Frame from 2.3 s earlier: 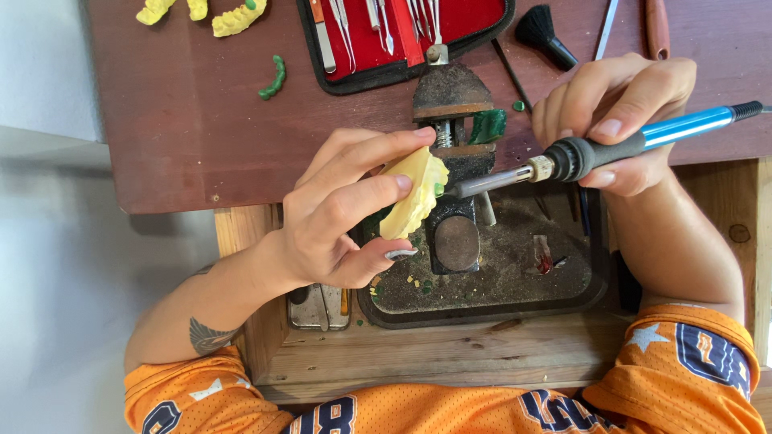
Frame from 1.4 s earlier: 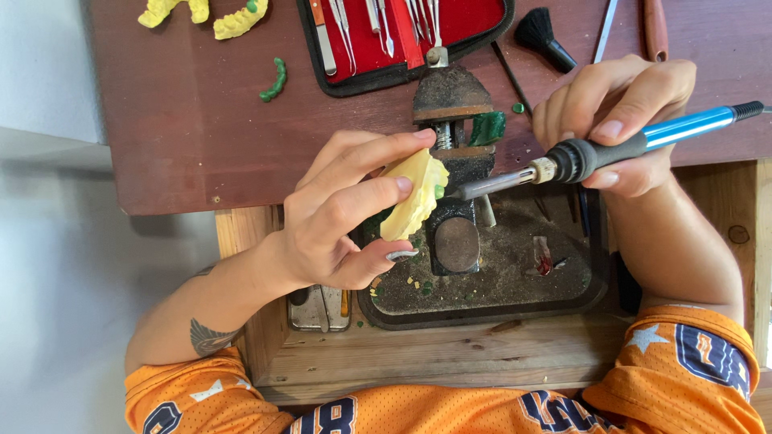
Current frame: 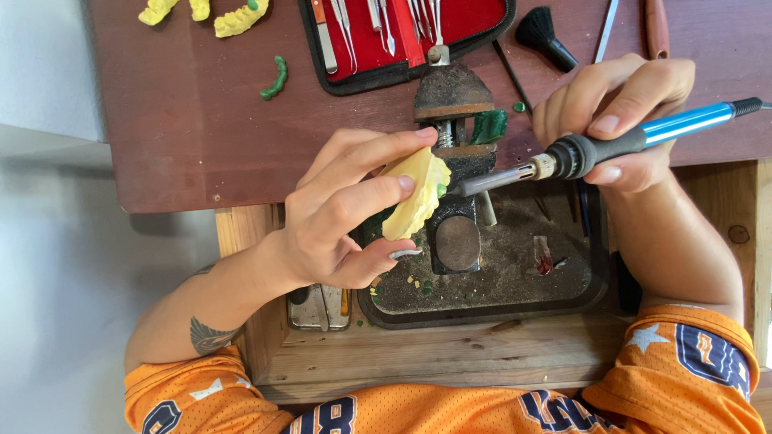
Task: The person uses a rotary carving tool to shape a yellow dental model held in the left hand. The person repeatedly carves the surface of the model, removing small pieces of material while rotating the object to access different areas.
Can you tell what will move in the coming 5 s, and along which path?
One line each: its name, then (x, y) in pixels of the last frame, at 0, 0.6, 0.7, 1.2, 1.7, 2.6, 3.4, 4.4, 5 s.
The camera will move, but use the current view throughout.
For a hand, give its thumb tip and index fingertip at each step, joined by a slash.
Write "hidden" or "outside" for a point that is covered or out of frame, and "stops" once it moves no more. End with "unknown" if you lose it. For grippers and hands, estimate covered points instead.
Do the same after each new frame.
yellow dental model with green wax spots: (419, 193) (420, 193) (420, 193) (421, 194) (421, 190) (430, 183) (412, 174) (432, 205) (431, 218)
blue-handled soldering-iron style carving tool: (609, 146) (609, 143) (609, 143) (609, 142) (643, 110) (669, 79) (664, 80) (663, 79) (677, 99)
left hand: (403, 249)/(404, 191) (404, 247)/(406, 192) (405, 249)/(407, 193) (405, 249)/(407, 193) (421, 246)/(399, 189) (439, 211)/(419, 162) (433, 203)/(418, 181) (429, 225)/(414, 190) (421, 233)/(411, 213)
right hand: (596, 178)/(605, 135) (595, 175)/(607, 131) (596, 173)/(604, 130) (594, 174)/(604, 131) (639, 138)/(648, 88) (690, 89)/(679, 61) (681, 91)/(671, 62) (680, 87)/(673, 58) (701, 104)/(686, 72)

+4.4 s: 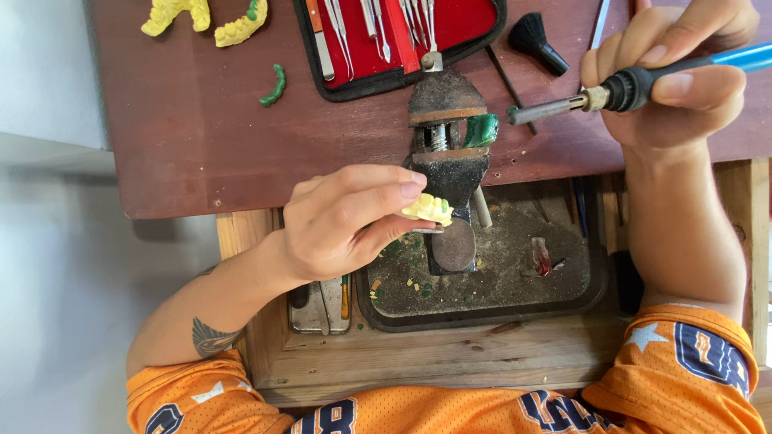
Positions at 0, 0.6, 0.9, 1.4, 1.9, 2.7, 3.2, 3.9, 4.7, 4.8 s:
yellow dental model with green wax spots: (427, 207) (426, 220) (428, 225) stops
blue-handled soldering-iron style carving tool: (651, 82) (664, 101) (608, 150) (600, 159) (601, 158) (600, 158) (603, 160) (604, 158) (606, 158) (609, 154)
left hand: (425, 227)/(409, 193) (416, 235)/(406, 216) (410, 235)/(404, 229) (405, 239)/(413, 235) stops
right hand: (668, 89)/(660, 61) (687, 106)/(672, 75) (601, 178)/(597, 138) (592, 185)/(585, 152) (594, 189)/(586, 153) (593, 186)/(588, 149) (593, 190)/(587, 154) (594, 188)/(589, 151) (595, 187)/(590, 150) (602, 184)/(592, 146)

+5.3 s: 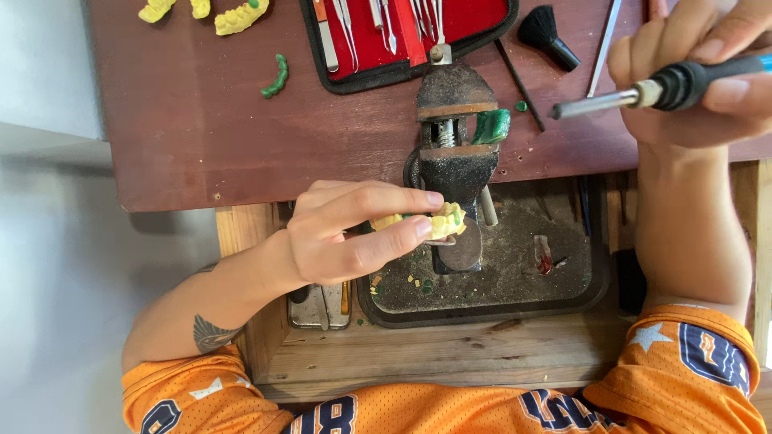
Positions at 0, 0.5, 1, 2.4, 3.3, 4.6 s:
blue-handled soldering-iron style carving tool: (701, 80) (668, 78) (663, 80) (667, 80) (624, 152) (621, 152)
left hand: (418, 228)/(429, 216) (434, 224)/(442, 226) (434, 231)/(443, 230) (427, 228)/(442, 227) (417, 233)/(435, 235) (420, 234)/(436, 237)
right hand: (715, 90)/(710, 57) (685, 90)/(672, 61) (678, 92)/(670, 62) (685, 91)/(672, 63) (619, 176)/(607, 143) (612, 178)/(604, 144)

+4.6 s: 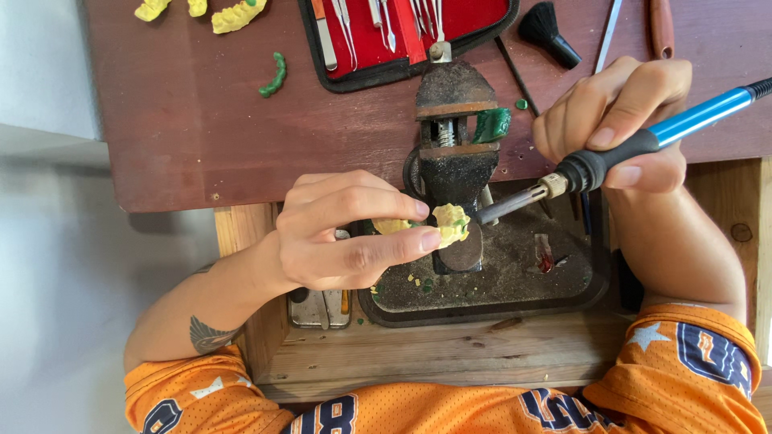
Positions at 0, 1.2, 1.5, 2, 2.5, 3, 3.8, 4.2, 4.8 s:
yellow dental model with green wax spots: (446, 223) (446, 223) (446, 224) (446, 223) (433, 199) (494, 204) (534, 189) (390, 164) (342, 151)
blue-handled soldering-iron style carving tool: (621, 153) (622, 153) (623, 152) (629, 146) (696, 107) (737, 31) (729, 25) (704, 62) (692, 71)
left hand: (418, 236)/(434, 240) (418, 236)/(434, 239) (416, 235)/(435, 237) (418, 234)/(433, 238) (418, 204)/(417, 185) (486, 210)/(496, 166) (490, 184)/(538, 141) (381, 176)/(383, 128) (349, 189)/(313, 167)
right hand: (612, 179)/(604, 145) (612, 181)/(605, 146) (615, 180)/(605, 142) (622, 170)/(616, 135) (680, 145)/(705, 81) (736, 55)/(750, 13) (718, 42)/(727, 7) (688, 82)/(691, 44) (676, 89)/(673, 55)

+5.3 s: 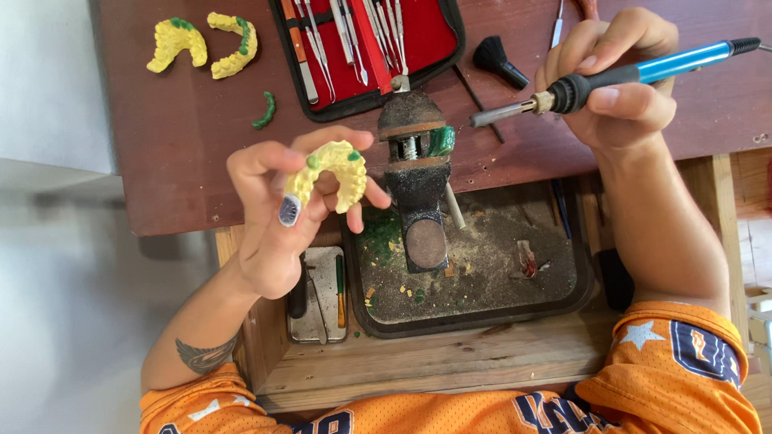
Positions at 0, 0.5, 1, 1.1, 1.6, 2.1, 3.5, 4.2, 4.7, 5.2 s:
yellow dental model with green wax spots: (330, 163) (373, 191) (381, 189) (384, 189) (383, 185) (377, 182) (375, 199) (384, 210) (395, 211) (397, 212)
blue-handled soldering-iron style carving tool: (609, 82) (602, 81) (601, 87) (601, 85) (602, 83) (604, 83) (601, 106) (548, 146) stops
left hand: (297, 200)/(299, 174) (374, 229)/(353, 191) (393, 231)/(374, 175) (396, 230)/(380, 177) (398, 215)/(390, 162) (388, 212)/(374, 165) (397, 239)/(360, 177) (384, 255)/(386, 181) (417, 251)/(395, 195) (416, 250)/(398, 198)
right hand: (600, 97)/(593, 70) (595, 98)/(587, 69) (597, 104)/(589, 75) (598, 102)/(590, 73) (597, 97)/(589, 71) (599, 95)/(590, 70) (601, 120)/(597, 87) (542, 172)/(531, 139) (545, 171)/(536, 140) (544, 174)/(536, 144)

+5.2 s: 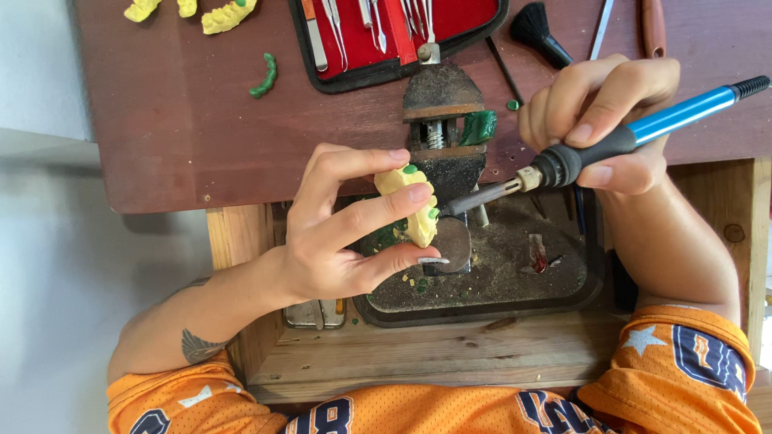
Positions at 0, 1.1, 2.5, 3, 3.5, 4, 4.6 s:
yellow dental model with green wax spots: (417, 210) (418, 209) (418, 208) (417, 208) (418, 207) (409, 202) (408, 197)
blue-handled soldering-iron style carving tool: (600, 148) (600, 147) (601, 146) (604, 143) (601, 144) (633, 120) (673, 80)
left hand: (434, 253)/(420, 196) (436, 253)/(421, 192) (437, 255)/(421, 194) (437, 254)/(421, 192) (436, 255)/(422, 190) (430, 258)/(409, 177) (432, 245)/(407, 174)
right hand: (589, 176)/(583, 140) (586, 173)/(582, 140) (590, 172)/(586, 135) (593, 170)/(588, 135) (590, 170)/(587, 137) (624, 144)/(623, 104) (680, 98)/(670, 62)

